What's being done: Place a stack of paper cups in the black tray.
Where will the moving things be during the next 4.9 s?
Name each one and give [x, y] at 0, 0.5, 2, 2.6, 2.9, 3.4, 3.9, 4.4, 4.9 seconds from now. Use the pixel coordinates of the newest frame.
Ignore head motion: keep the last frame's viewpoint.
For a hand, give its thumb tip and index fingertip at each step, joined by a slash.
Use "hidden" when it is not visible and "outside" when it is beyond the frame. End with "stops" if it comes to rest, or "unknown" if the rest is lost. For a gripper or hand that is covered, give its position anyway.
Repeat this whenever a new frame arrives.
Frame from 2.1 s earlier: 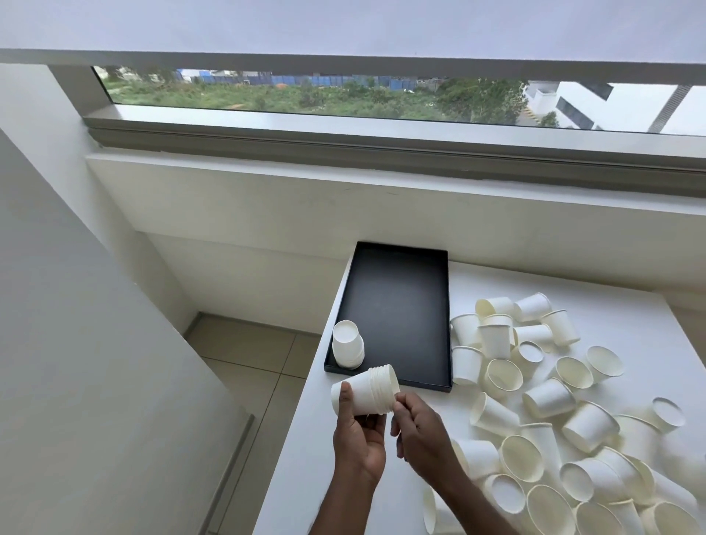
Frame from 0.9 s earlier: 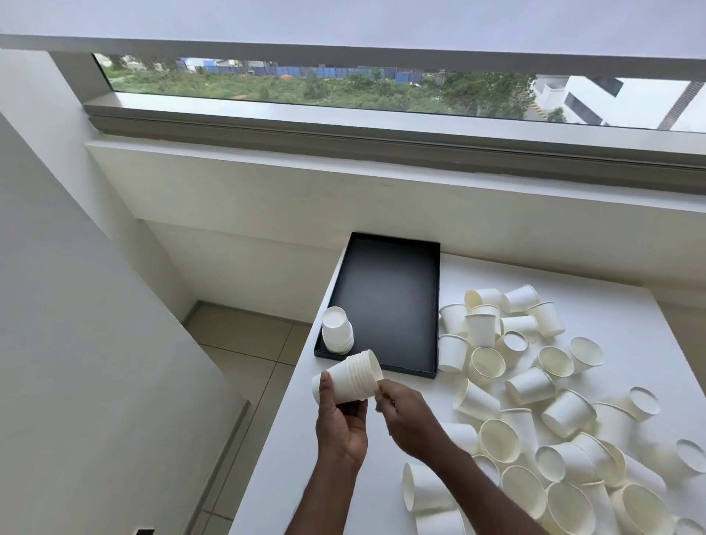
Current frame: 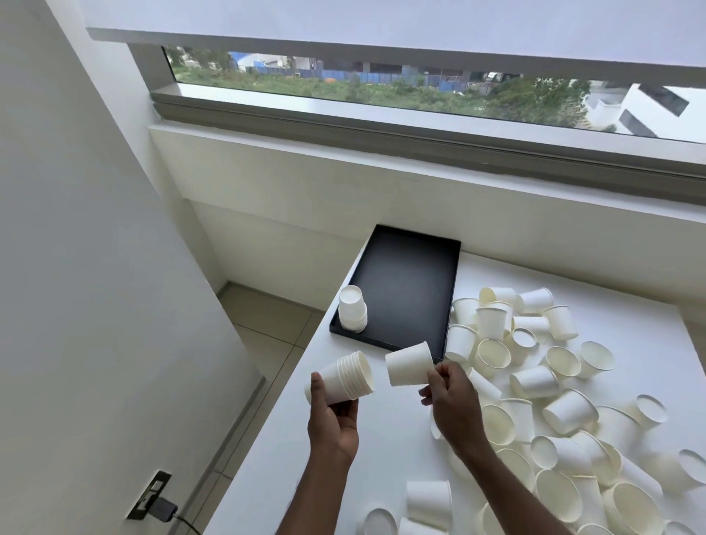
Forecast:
stack of white paper cups: [340, 379] [390, 385] [456, 419] [448, 411] [461, 413] [465, 419] [454, 418] [460, 419] [475, 414]
white paper cup: [429, 503] [429, 503] [439, 388] [439, 392] hidden hidden hidden hidden hidden
white paper cup: [379, 523] [379, 523] [379, 523] [379, 523] [379, 523] [369, 459] [434, 386] [452, 402] hidden
left hand: [321, 373]/[332, 375] [365, 380]/[388, 381] [451, 408]/[422, 377] [428, 449]/[396, 407] [388, 489]/[358, 515] [381, 441]/[369, 439] [452, 399]/[427, 374] [452, 453]/[423, 404] outside/[442, 520]
right hand: [431, 374]/[428, 381] [401, 416]/[432, 364] [439, 438]/[462, 405] [433, 435]/[459, 397] [442, 435]/[470, 403] [448, 447]/[472, 413] [436, 442]/[462, 407] [447, 442]/[474, 411] [458, 440]/[487, 407]

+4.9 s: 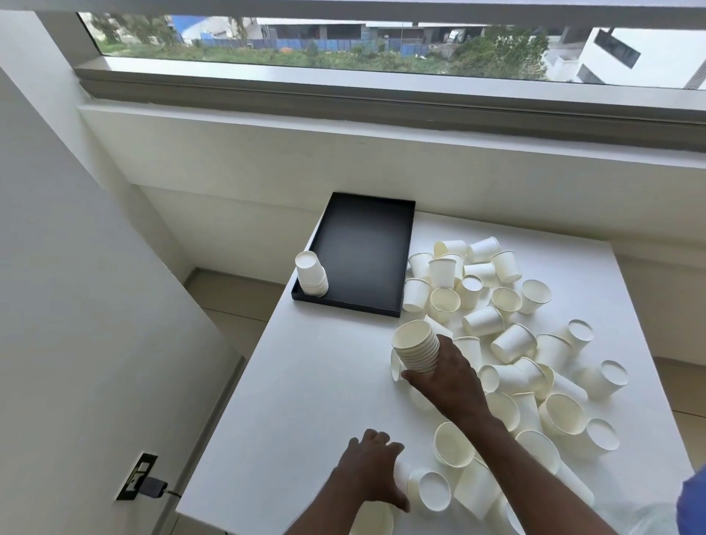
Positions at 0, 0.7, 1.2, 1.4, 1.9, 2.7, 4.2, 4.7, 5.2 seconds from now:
stack of white paper cups: [418, 349] [409, 351] [408, 339] [412, 342] [412, 381] [399, 361] [323, 316] [325, 321] [336, 319]
white paper cup: [399, 472] [362, 331] [402, 326] hidden hidden hidden hidden hidden hidden
white paper cup: [373, 518] [373, 518] [373, 518] [373, 518] [343, 430] [398, 343] hidden hidden hidden
white paper cup: [398, 366] [398, 366] [398, 366] [398, 366] hidden hidden [347, 291] hidden hidden
white paper cup: [438, 328] [438, 328] [438, 328] [438, 328] [438, 328] [438, 328] [438, 328] [438, 328] [415, 295]
left hand: [406, 508]/[400, 445] [359, 319]/[347, 321] [406, 374]/[364, 346] [387, 498]/[355, 441] [328, 423]/[338, 423] [378, 335]/[390, 344] [328, 311]/[335, 303] [329, 309]/[334, 306] [339, 309]/[342, 302]
right hand: [403, 372]/[429, 342] [404, 375]/[420, 344] [397, 362]/[422, 333] [399, 370]/[428, 338] [401, 414]/[429, 374] [384, 384]/[404, 355] [353, 299]/[353, 307] [427, 324]/[414, 311] [421, 293]/[420, 296]

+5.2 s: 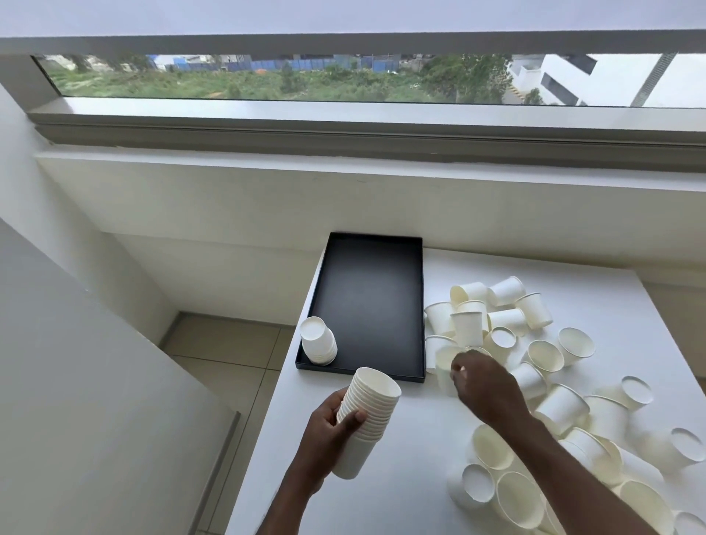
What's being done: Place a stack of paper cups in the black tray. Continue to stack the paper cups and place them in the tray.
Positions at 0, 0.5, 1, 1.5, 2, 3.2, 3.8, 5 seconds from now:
stack of white paper cups: [363, 422] [357, 418] [344, 395] [355, 348] [355, 340] stops
white paper cup: [448, 367] [384, 363] hidden hidden hidden hidden hidden hidden
stack of white paper cups: [472, 484] [472, 484] hidden hidden hidden [415, 425] [368, 435] [392, 420]
white paper cup: [491, 447] [491, 447] [491, 447] [491, 447] [491, 447] [491, 447] [446, 465] [404, 409]
left hand: [368, 413]/[366, 393] [365, 403]/[366, 392] [341, 365]/[352, 387] [333, 336]/[351, 343] [353, 365]/[351, 365] [415, 413]/[422, 411] [357, 421]/[365, 423] [377, 405]/[387, 407]
right hand: [458, 368]/[457, 372] [400, 366]/[394, 361] [374, 397]/[360, 345] [352, 363]/[355, 338] [367, 376]/[383, 349] [430, 438]/[424, 439] [464, 526]/[459, 483] [493, 483]/[501, 487]

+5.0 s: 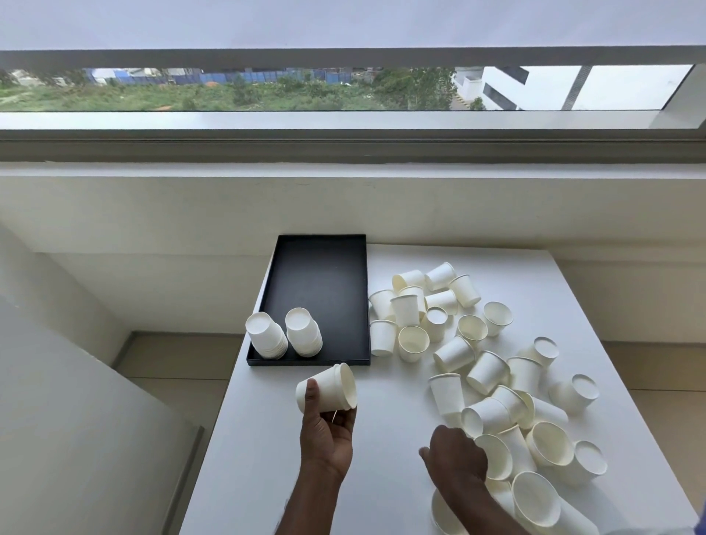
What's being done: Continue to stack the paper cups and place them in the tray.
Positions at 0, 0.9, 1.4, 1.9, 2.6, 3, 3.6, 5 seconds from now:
stack of white paper cups: [327, 390] [346, 394] [341, 400] [349, 400] [301, 414] [325, 412] [315, 451] [355, 420]
white paper cup: [484, 418] [484, 418] [457, 424] [382, 388] hidden hidden hidden hidden
white paper cup: [447, 394] [447, 394] [447, 394] [417, 391] [371, 387] [346, 400] hidden hidden
white paper cup: hidden hidden hidden hidden hidden outside outside [397, 396]
left hand: [316, 382]/[327, 384] [335, 383]/[349, 385] [332, 390]/[342, 394] [344, 384]/[355, 391] [287, 407]/[301, 409] [312, 403]/[330, 405] [298, 441]/[313, 440] [347, 406]/[365, 408]
right hand: [425, 440]/[433, 443] [396, 402]/[391, 393] [471, 407]/[466, 395] [394, 390]/[387, 386] [383, 378]/[392, 397] [350, 419]/[344, 415] outside [387, 418]/[418, 381]

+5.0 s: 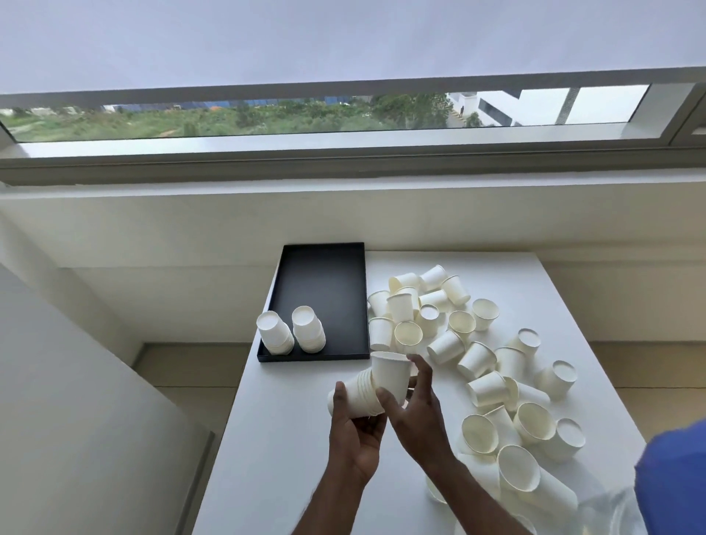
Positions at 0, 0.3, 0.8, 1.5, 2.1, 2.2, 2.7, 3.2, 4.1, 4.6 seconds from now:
stack of white paper cups: [354, 396] [364, 378] [349, 380] [346, 393] [353, 390] [353, 387] [368, 379] [376, 383] stops
white paper cup: [437, 489] [437, 489] [409, 447] [374, 394] hidden hidden hidden hidden hidden hidden
white paper cup: [479, 434] [479, 434] [479, 434] [479, 434] [473, 410] [461, 396] [394, 377] hidden hidden hidden
white paper cup: [481, 472] [481, 472] [481, 472] [481, 472] [481, 472] [481, 472] [481, 472] [470, 458] [434, 382] [400, 382]
left hand: [347, 383]/[363, 387] [348, 368]/[374, 376] [335, 370]/[348, 375] [342, 384]/[354, 393] [340, 380]/[348, 384] [341, 379]/[347, 383] [358, 371]/[363, 374] [364, 374]/[368, 377] stops
right hand: [380, 389]/[406, 358] [374, 400]/[381, 372] [439, 480]/[432, 455] [343, 400]/[370, 364] [462, 417]/[461, 415] [457, 404]/[453, 407] [401, 389]/[391, 393] [472, 465]/[485, 458] [455, 385]/[452, 377] [443, 446]/[455, 425]

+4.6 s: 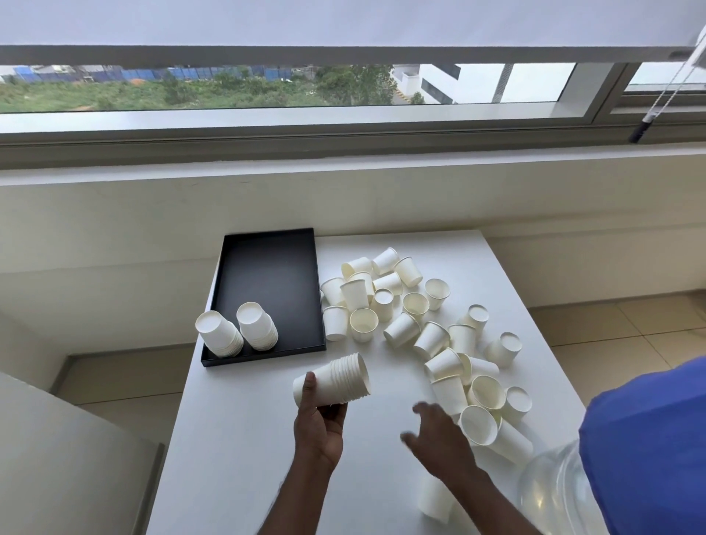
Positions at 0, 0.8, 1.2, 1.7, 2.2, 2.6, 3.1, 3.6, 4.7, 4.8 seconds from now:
stack of white paper cups: [331, 382] [344, 404] [339, 406] [333, 415] [341, 398] [343, 398] [344, 392] [341, 392] [337, 378] [333, 381]
white paper cup: [437, 500] [379, 396] [371, 397] hidden hidden hidden hidden hidden hidden hidden
white paper cup: [480, 499] [480, 499] [462, 471] [440, 435] [374, 386] hidden hidden hidden hidden hidden
white paper cup: [478, 426] [478, 426] [478, 426] [478, 426] [478, 426] [479, 424] [412, 377] [375, 381] hidden hidden
white paper cup: [511, 442] [511, 442] [511, 442] [511, 442] [511, 442] [511, 442] [511, 442] [517, 447] [372, 363] hidden
left hand: [316, 375]/[322, 378] [329, 397]/[335, 399] [318, 403]/[325, 402] [313, 410]/[321, 410] [321, 393]/[333, 393] [321, 393]/[329, 393] [324, 386]/[332, 387] [320, 385]/[323, 387] [311, 373]/[319, 376] [309, 376]/[318, 378]
right hand: [404, 432]/[415, 410] [397, 400]/[383, 407] [430, 448]/[453, 432] [440, 429]/[462, 426] [370, 408]/[366, 391] [453, 435]/[468, 423] [431, 392]/[427, 388] [483, 448]/[473, 430] [464, 393]/[465, 380] [478, 408]/[477, 395]

